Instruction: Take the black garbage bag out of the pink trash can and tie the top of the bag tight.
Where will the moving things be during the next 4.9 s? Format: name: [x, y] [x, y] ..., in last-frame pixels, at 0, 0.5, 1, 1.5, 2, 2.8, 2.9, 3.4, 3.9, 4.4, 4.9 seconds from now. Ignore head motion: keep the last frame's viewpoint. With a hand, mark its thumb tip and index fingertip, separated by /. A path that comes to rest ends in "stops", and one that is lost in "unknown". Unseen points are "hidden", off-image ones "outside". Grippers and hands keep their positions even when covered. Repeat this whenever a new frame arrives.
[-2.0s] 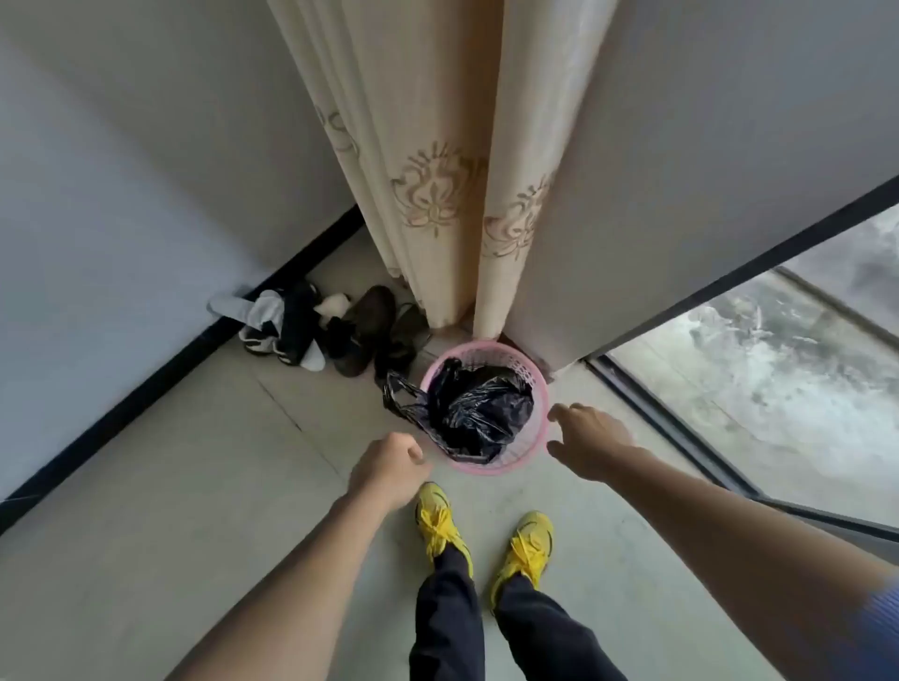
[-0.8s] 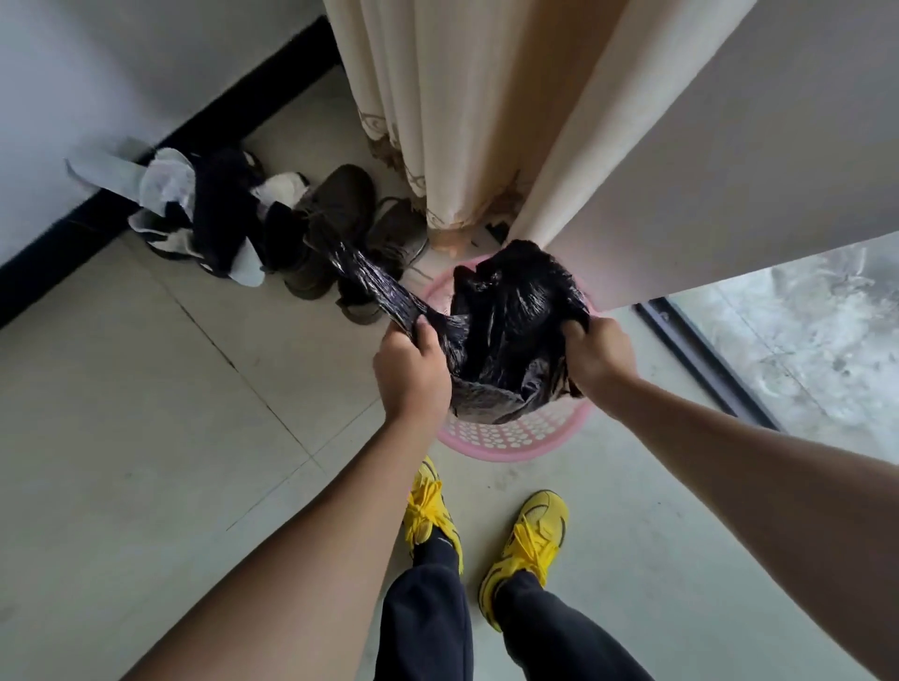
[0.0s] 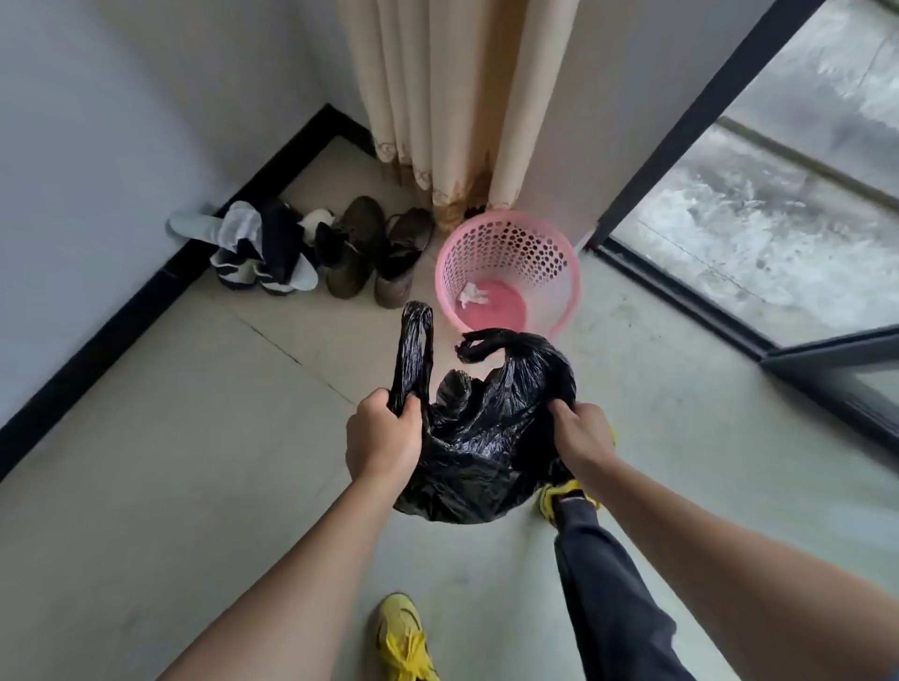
black garbage bag: [480, 438] [455, 547] [465, 476] [476, 472] [481, 468] [479, 475] [479, 471] [478, 483] [483, 494] stops
left hand: [405, 393]/[396, 423] [389, 492]/[387, 523] [396, 404]/[396, 418] [451, 475]/[447, 461] [447, 443]/[459, 440] [459, 442]/[452, 433] [450, 435]/[450, 430] [462, 442]/[465, 450] [473, 458]/[477, 455] [461, 462]/[463, 467] [478, 477]/[470, 471]
right hand: [554, 405]/[555, 429] [522, 511]/[513, 522] [516, 457]/[519, 448] [536, 408]/[525, 409] [531, 435]/[525, 433] [489, 442]/[498, 436] [500, 435]/[504, 431] [509, 426]/[498, 436] [487, 452]/[481, 429] [488, 446]/[484, 456] [486, 435]/[497, 456]

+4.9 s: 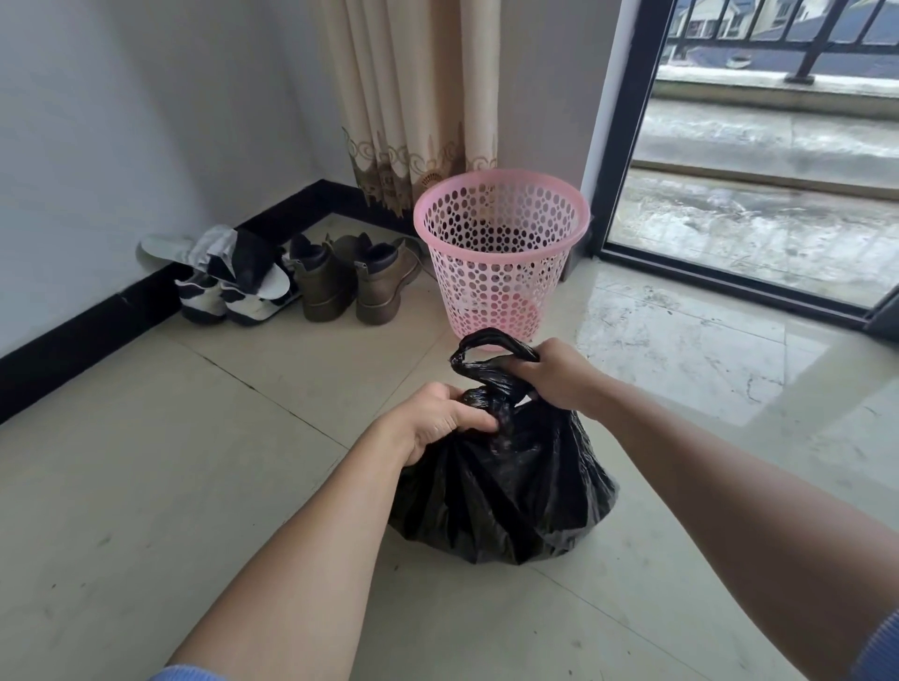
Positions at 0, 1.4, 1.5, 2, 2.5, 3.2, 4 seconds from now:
black garbage bag: [503, 484] [497, 470] [496, 470] [495, 472] [491, 462] [491, 465] [490, 479]
left hand: [497, 430]/[482, 420] [439, 392]/[445, 384] [442, 391]/[448, 383] [429, 389]/[432, 376] [473, 387]/[464, 360] [464, 381]/[454, 365] [428, 392]/[448, 386]
right hand: [498, 358]/[522, 381] [497, 352]/[489, 361] [501, 349]/[492, 363] [500, 354]/[492, 367] [529, 344]/[521, 359] [523, 348]/[515, 362] [503, 362]/[497, 371]

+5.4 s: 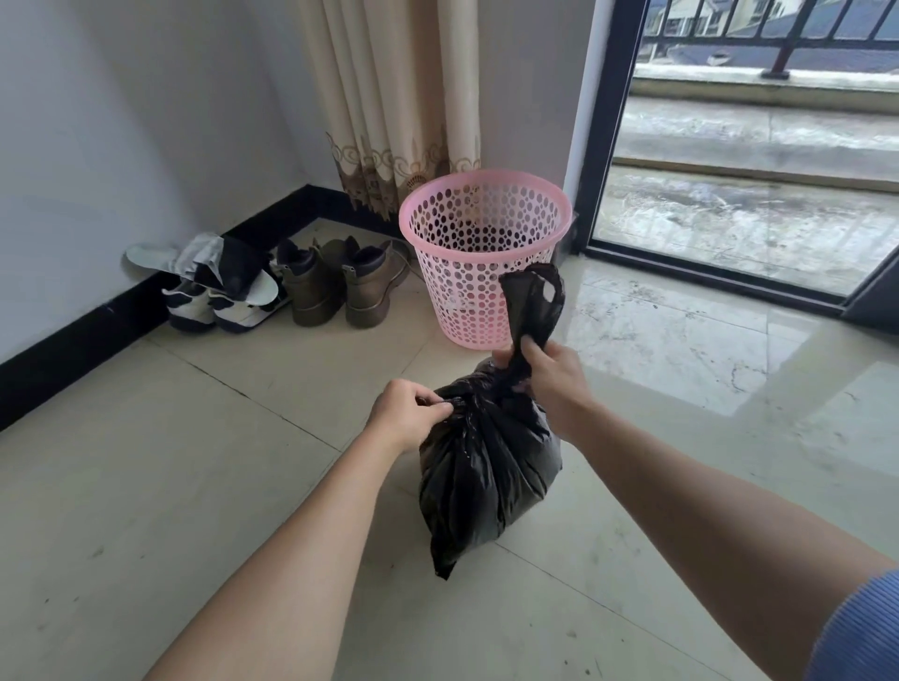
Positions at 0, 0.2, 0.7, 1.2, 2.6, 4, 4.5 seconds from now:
black garbage bag: [486, 456] [479, 448] [494, 487] [484, 489] [487, 476] [476, 485] [470, 494]
left hand: [452, 405]/[447, 413] [435, 401]/[422, 404] [430, 291]/[435, 295] [387, 358]/[374, 346] [499, 411]/[488, 406] [437, 418]/[450, 411] [379, 409]/[385, 402]
right hand: [523, 337]/[505, 346] [510, 332]/[509, 356] [459, 392]/[499, 412] [472, 380]/[494, 410] [531, 373]/[526, 381] [578, 370]/[572, 381] [441, 418]/[489, 412]

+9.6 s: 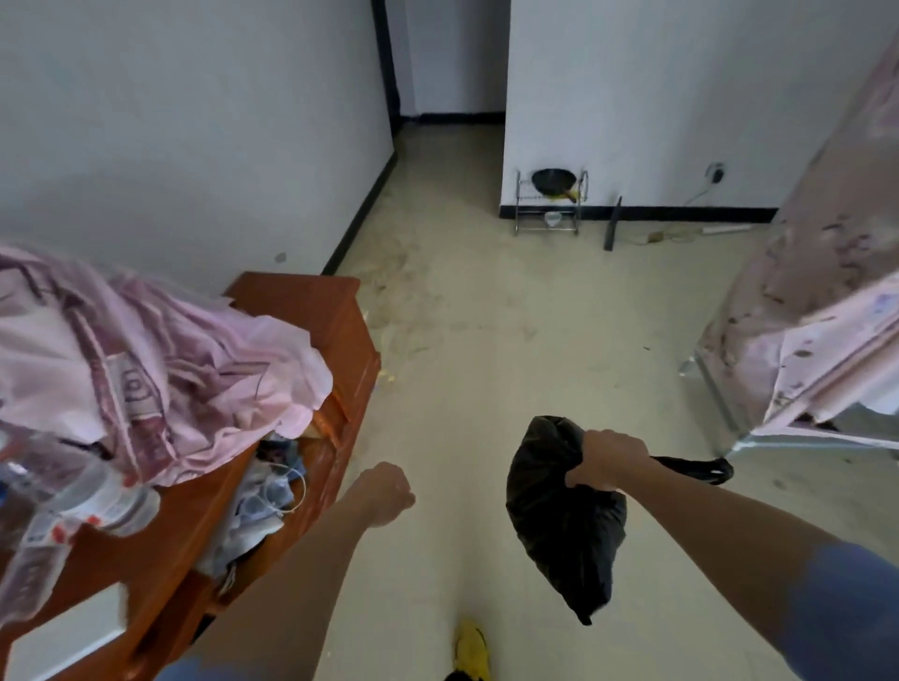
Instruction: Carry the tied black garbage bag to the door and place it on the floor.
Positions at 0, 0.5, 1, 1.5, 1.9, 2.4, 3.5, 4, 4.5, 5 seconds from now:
black garbage bag: [565, 513] [534, 332] [499, 234] [482, 181] [482, 157] [458, 132] [431, 107] [415, 122] [409, 163] [408, 170]
left hand: [411, 496]/[403, 497] [445, 254]/[441, 258] [422, 180]/[418, 185] [420, 123]/[419, 127] [424, 107]/[422, 110] [410, 96]/[407, 99] [395, 80]/[394, 83] [395, 94]/[395, 98] [396, 141]/[396, 143] [400, 137]/[400, 134]
right hand: [561, 478]/[584, 456] [523, 268]/[540, 263] [489, 177]/[502, 175] [471, 126]/[483, 127] [468, 108]/[476, 106] [449, 90]/[456, 91] [421, 73]/[425, 75] [410, 93]/[412, 92] [405, 139]/[408, 140] [410, 132]/[410, 133]

